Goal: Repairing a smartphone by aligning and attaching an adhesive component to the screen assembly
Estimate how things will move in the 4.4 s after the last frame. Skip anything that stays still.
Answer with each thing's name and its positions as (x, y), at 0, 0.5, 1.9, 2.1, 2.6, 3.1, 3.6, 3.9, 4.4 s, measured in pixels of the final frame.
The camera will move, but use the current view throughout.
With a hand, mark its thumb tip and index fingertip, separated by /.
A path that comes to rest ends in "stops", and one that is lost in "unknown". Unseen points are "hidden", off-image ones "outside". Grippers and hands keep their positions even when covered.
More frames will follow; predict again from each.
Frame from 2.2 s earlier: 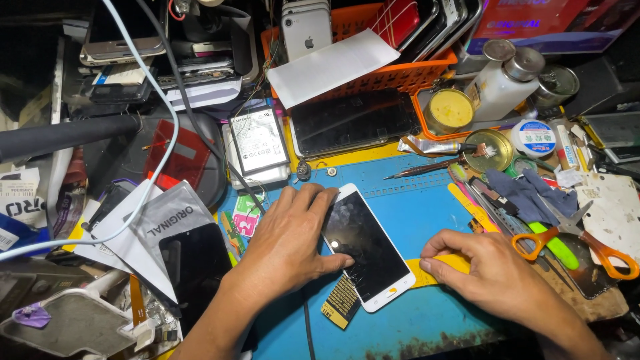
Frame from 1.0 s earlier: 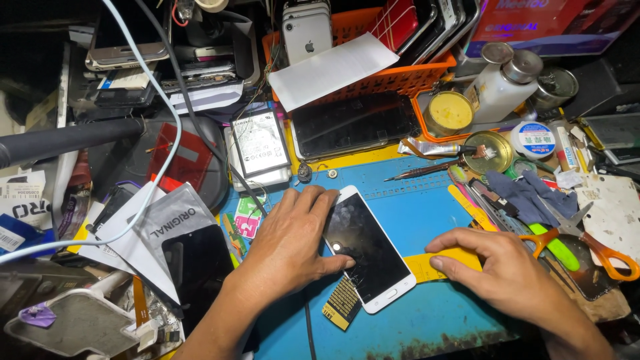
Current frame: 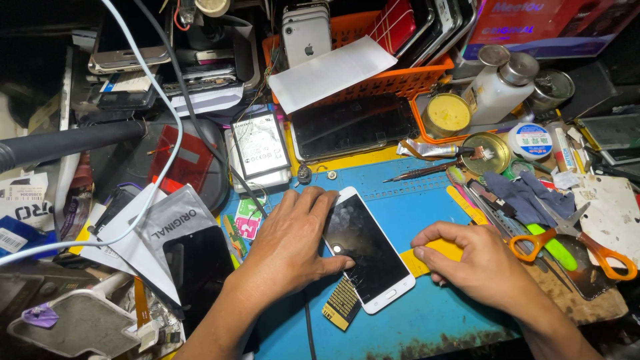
white smartphone with cracked screen: (365, 250) (365, 250) (380, 245) (373, 239) stops
thin yellow plastic card: (433, 256) (432, 258) (430, 244) (427, 240) (430, 244) (428, 241) (428, 246) (427, 243) (434, 241)
left hand: (350, 266)/(339, 196) (349, 265)/(338, 195) (363, 247)/(368, 204) (358, 254)/(362, 213) (361, 254)/(363, 220) stops
right hand: (418, 251)/(414, 253) (414, 259)/(412, 254) (412, 248)/(404, 242) (407, 244)/(402, 243) (411, 245)/(410, 244) (407, 244)/(407, 243) (407, 244)/(407, 246) (409, 244)/(408, 244) (421, 239)/(418, 237)

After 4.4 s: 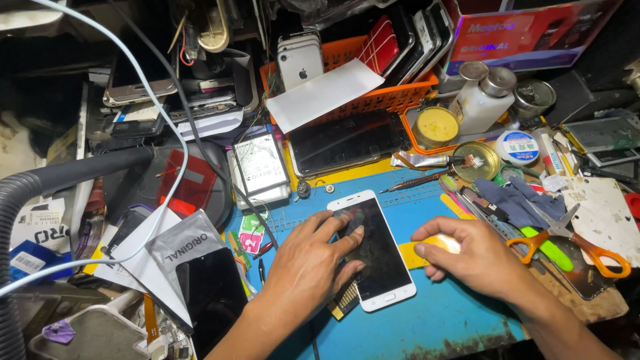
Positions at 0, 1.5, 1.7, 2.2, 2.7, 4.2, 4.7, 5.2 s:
thin yellow plastic card: (430, 250) (423, 255) (423, 255) (427, 251) (425, 246) (422, 241) stops
right hand: (417, 249)/(414, 247) (407, 301)/(400, 239) (403, 304)/(400, 246) (419, 267)/(409, 245) (417, 260)/(410, 247) (410, 237)/(412, 242) stops

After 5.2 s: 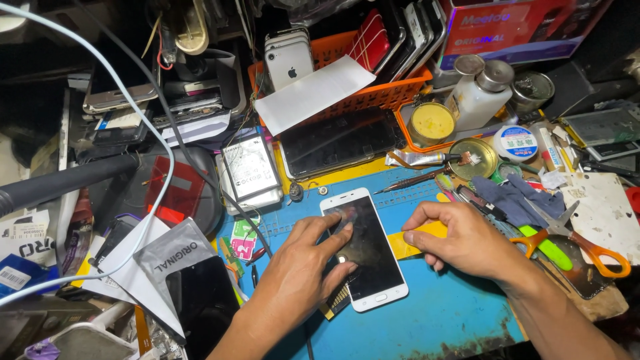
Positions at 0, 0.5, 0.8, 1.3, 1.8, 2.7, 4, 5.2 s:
right hand: (406, 234)/(410, 238) (408, 232)/(412, 236) (406, 233)/(403, 235) stops

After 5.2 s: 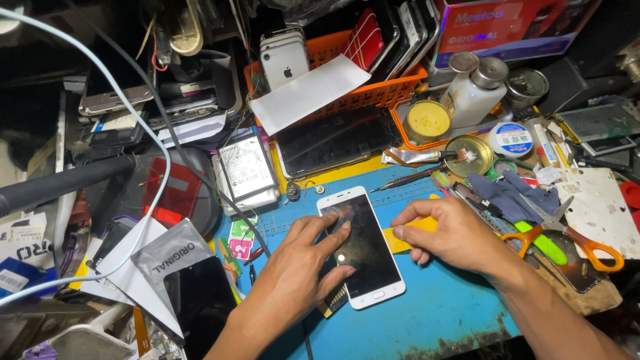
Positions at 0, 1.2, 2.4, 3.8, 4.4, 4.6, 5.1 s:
thin yellow plastic card: (412, 234) (413, 239) (425, 267) (425, 249) (437, 257) (443, 266) (444, 272)
right hand: (396, 229)/(396, 234) (399, 235)/(399, 239) (404, 267)/(400, 267) (415, 244)/(411, 246) (427, 252)/(424, 251) (434, 261)/(430, 255) (436, 267)/(432, 260)

